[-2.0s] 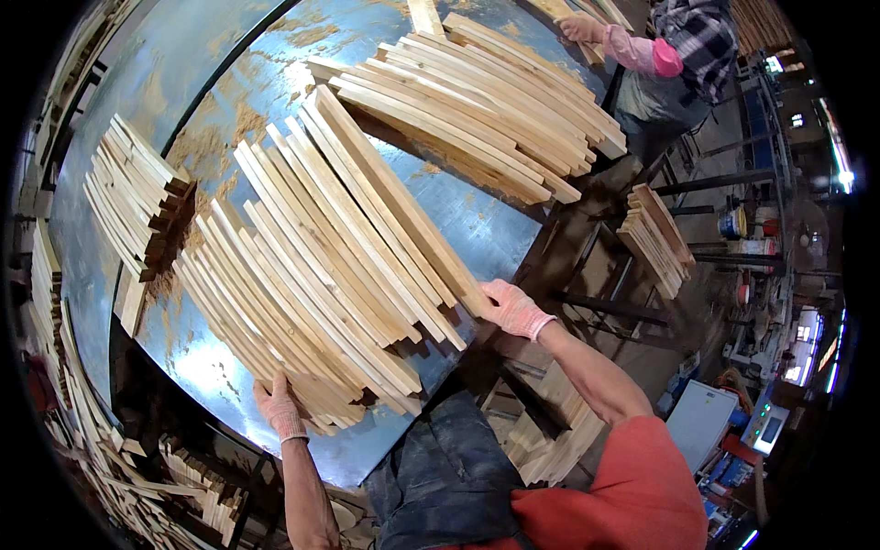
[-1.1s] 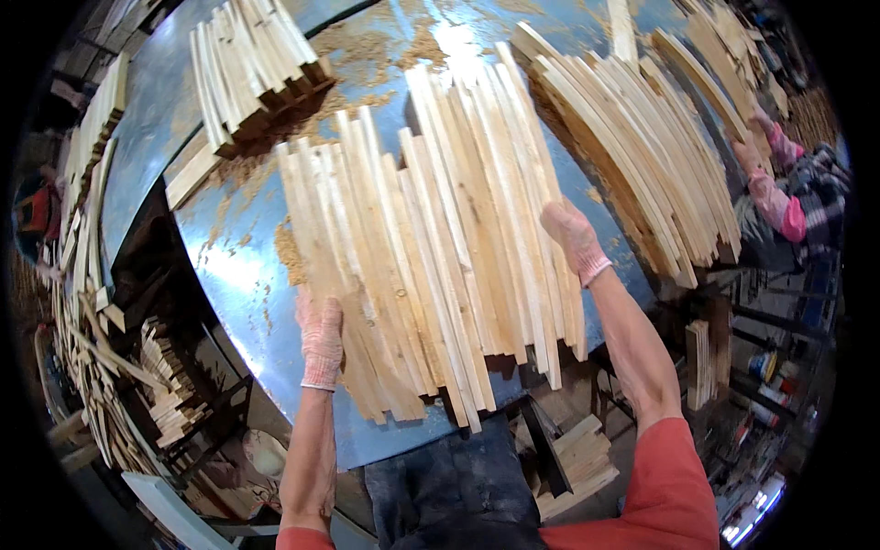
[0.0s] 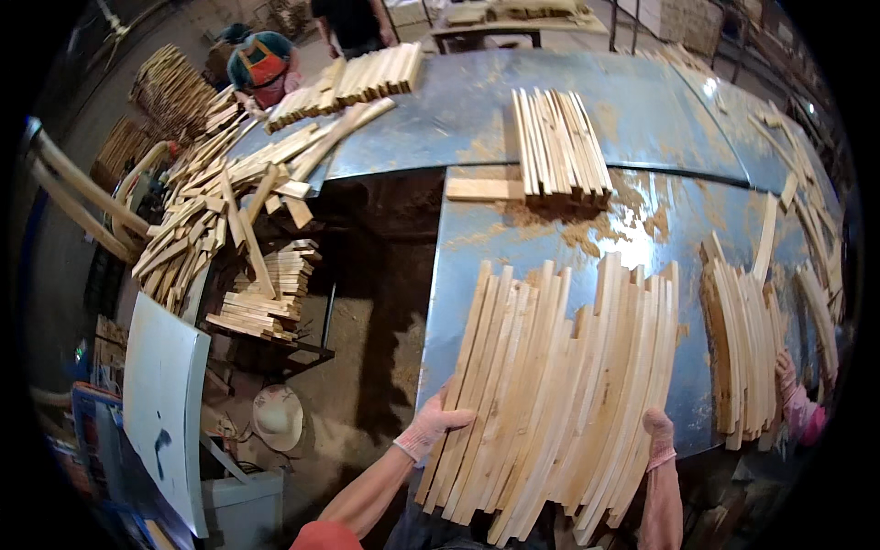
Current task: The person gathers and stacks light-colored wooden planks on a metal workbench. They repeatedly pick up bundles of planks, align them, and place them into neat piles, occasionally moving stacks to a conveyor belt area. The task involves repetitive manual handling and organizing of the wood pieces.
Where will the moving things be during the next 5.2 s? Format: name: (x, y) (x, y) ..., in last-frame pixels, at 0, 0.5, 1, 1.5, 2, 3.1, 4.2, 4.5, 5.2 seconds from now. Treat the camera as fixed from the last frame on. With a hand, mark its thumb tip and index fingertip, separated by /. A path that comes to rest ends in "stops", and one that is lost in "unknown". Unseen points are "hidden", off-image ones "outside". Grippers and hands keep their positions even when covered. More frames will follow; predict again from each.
wide bundle of wooden planks: (553, 396) (299, 391) (174, 456) (168, 458) (159, 461) (166, 525) (167, 530) stops
left hand: (475, 414)/(469, 381) (219, 461)/(220, 421) (171, 500)/(170, 486) (161, 491)/(166, 489) (153, 491)/(159, 494) outside outside outside outside
right hand: (654, 408)/(641, 401) (419, 362)/(434, 372) (171, 403)/(179, 398) (158, 408)/(166, 405) (147, 408)/(151, 409) (153, 492)/(163, 486) (145, 512)/(145, 505) (142, 511)/(141, 502) (135, 511)/(132, 494)

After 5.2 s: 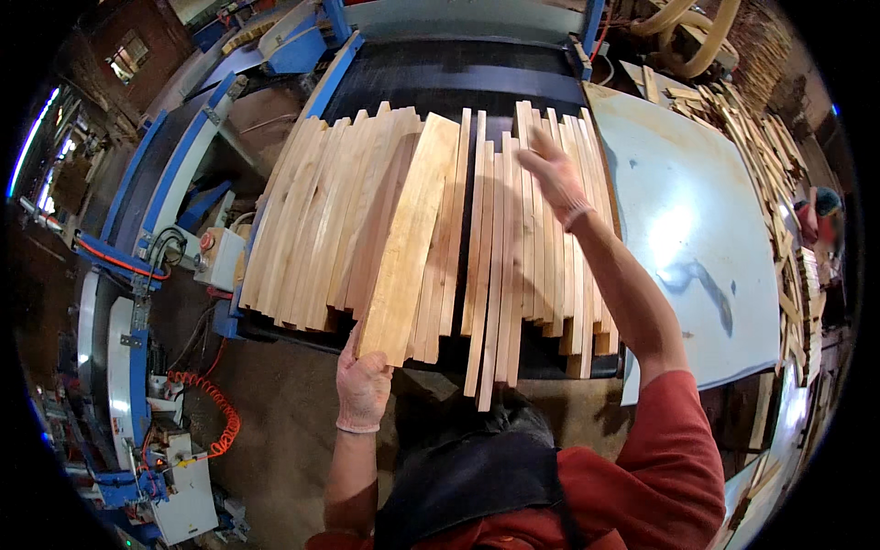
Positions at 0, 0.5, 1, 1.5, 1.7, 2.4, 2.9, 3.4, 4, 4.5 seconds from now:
wide bundle of wooden planks: (484, 241) (494, 238) (501, 247) (501, 247) (501, 247) (501, 247) (501, 247) (501, 247) (501, 247) (518, 228)
single pale wooden plank: (410, 234) (364, 248) (402, 258) (631, 445) (636, 478) outside outside outside hidden hidden
left hand: (383, 355)/(379, 311) (342, 376)/(336, 329) (371, 404)/(364, 344) (505, 503)/(542, 474) (501, 474)/(515, 448) (523, 393)/(518, 391) (559, 455)/(556, 451) (503, 468)/(503, 468) (561, 495)/(559, 491) (534, 142)/(533, 138)
right hand: (525, 153)/(541, 131) (600, 249)/(602, 254) (528, 363)/(553, 322) (590, 456)/(599, 444) (592, 494)/(602, 485) outside outside outside (548, 514)/(541, 516) (583, 354)/(612, 317)

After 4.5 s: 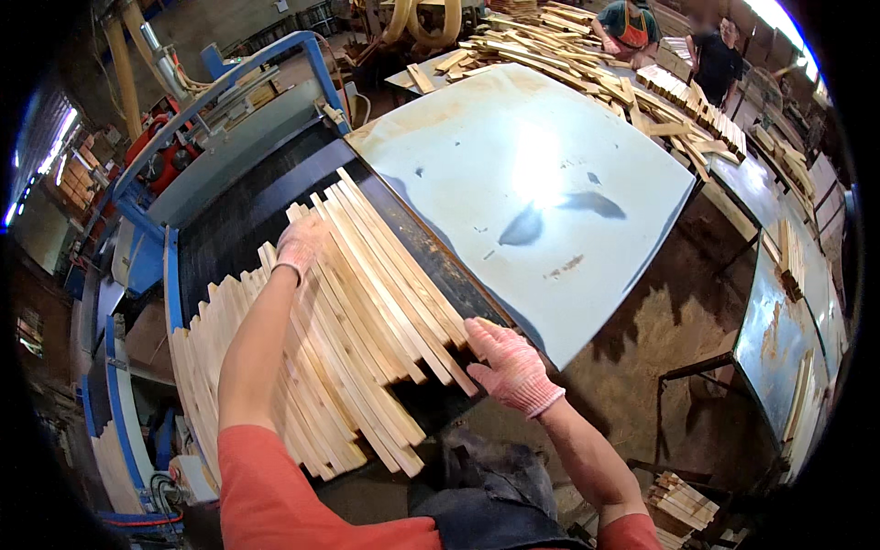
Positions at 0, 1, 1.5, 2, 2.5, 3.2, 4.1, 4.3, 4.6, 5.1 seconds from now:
wide bundle of wooden planks: (351, 313) (358, 311) (360, 284) stops
small bunch of wooden planks: (399, 268) (395, 249) (390, 242) (328, 202) (313, 232) (617, 398) outside (660, 536) (659, 524) hidden
left hand: (325, 231)/(326, 226) (345, 173)/(341, 184) (337, 149)/(328, 148) (256, 68)/(251, 68) (219, 55)/(227, 47) (622, 358)/(638, 339) (591, 445)/(595, 440) (497, 438)/(485, 442) (535, 469)/(528, 482) (576, 423)/(563, 425)
right hand: (475, 367)/(473, 321) (466, 355)/(462, 312) (464, 360)/(458, 315) (431, 376)/(431, 334) (401, 366)/(447, 260) (558, 483)/(609, 429) (635, 546)/(632, 546) (652, 532)/(647, 534) (654, 515)/(644, 519) (625, 487)/(617, 486)

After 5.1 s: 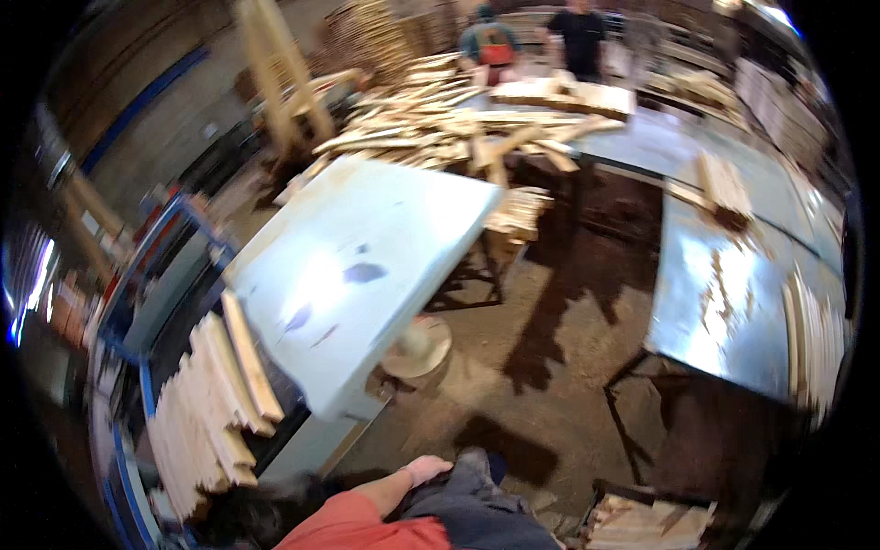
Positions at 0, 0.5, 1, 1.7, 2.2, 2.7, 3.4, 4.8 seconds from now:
flat tan wooden plank: hidden hidden (544, 158) (544, 158) (547, 156) (534, 122) (531, 117) hidden
left hand: (450, 470)/(445, 472) (457, 398)/(460, 409) (473, 369)/(467, 378) (554, 210)/(553, 221) (546, 191)/(554, 198) (538, 159)/(540, 164) (574, 147)/(575, 149) (608, 135)/(596, 129)
right hand: (568, 518)/(561, 518) (598, 408)/(596, 415) (602, 362)/(603, 366) (638, 257)/(638, 259) (641, 199)/(645, 199) (627, 153)/(630, 153) (634, 143)/(638, 147) (639, 123)/(644, 128)

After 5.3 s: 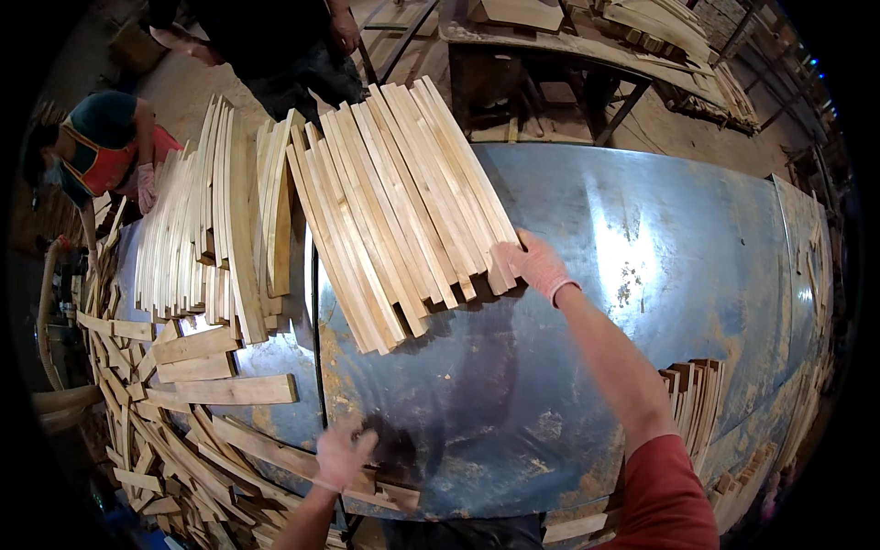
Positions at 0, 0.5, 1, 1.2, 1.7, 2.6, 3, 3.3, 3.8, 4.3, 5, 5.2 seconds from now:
bundle of wooden planks: (399, 209) (410, 236) (463, 391) (465, 393) (456, 387) (461, 391) (458, 394) (458, 394) (453, 393) (503, 416) outside outside
single light wooden plank: (474, 176) (495, 208) (559, 374) (556, 369) (603, 437) (636, 449) (636, 449) (636, 449) (636, 449) (636, 449) hidden hidden
left hand: (374, 437)/(359, 421) (381, 323)/(357, 308) (408, 471)/(380, 450) (406, 468)/(384, 449) (402, 454)/(385, 437) (413, 458)/(390, 442) (360, 427)/(363, 421) (363, 418)/(353, 401) (382, 410)/(361, 390) (446, 434)/(434, 411) outside/(323, 537) outside
right hand: (497, 246)/(508, 238) (511, 271)/(515, 263) (555, 444)/(554, 430) (562, 433)/(554, 425) (588, 491)/(592, 482) (585, 485)/(602, 470) (570, 397)/(580, 395) (576, 374)/(586, 363) (537, 391)/(552, 365) (571, 405)/(568, 391) (487, 527)/(477, 491) outside

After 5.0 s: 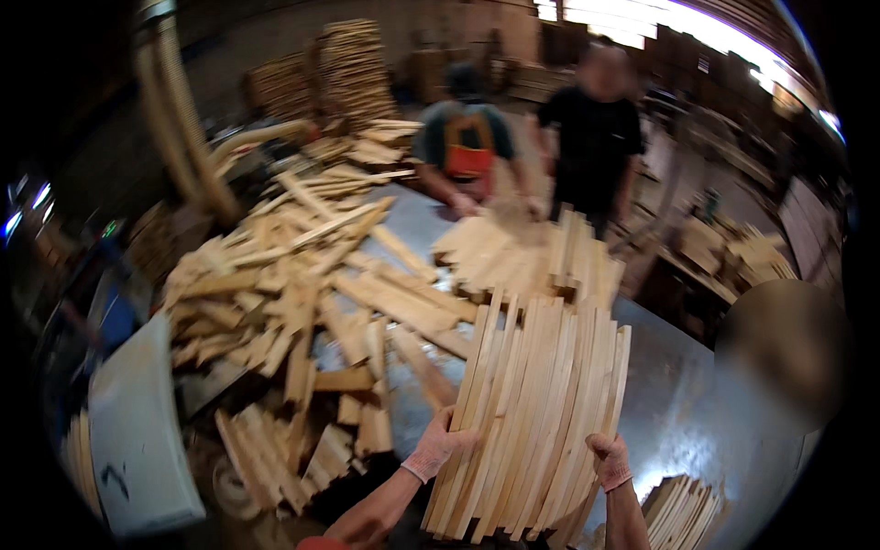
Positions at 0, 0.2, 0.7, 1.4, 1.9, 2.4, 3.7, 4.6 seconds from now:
bundle of wooden planks: (533, 417) (442, 432) (226, 496) (168, 486) (141, 469) (129, 473) (142, 465) (142, 465)
pair of wooden planks: hidden hidden hidden hidden hidden (101, 486) (84, 464) (93, 466)
left hand: (478, 433)/(466, 413) (374, 472)/(363, 440) (189, 539)/(179, 520) (133, 493)/(131, 492) (113, 507)/(109, 495) unknown
right hand: (595, 440)/(592, 427) (520, 451)/(517, 425) (232, 481)/(234, 469) (157, 461)/(161, 448) (131, 456)/(142, 451) unknown

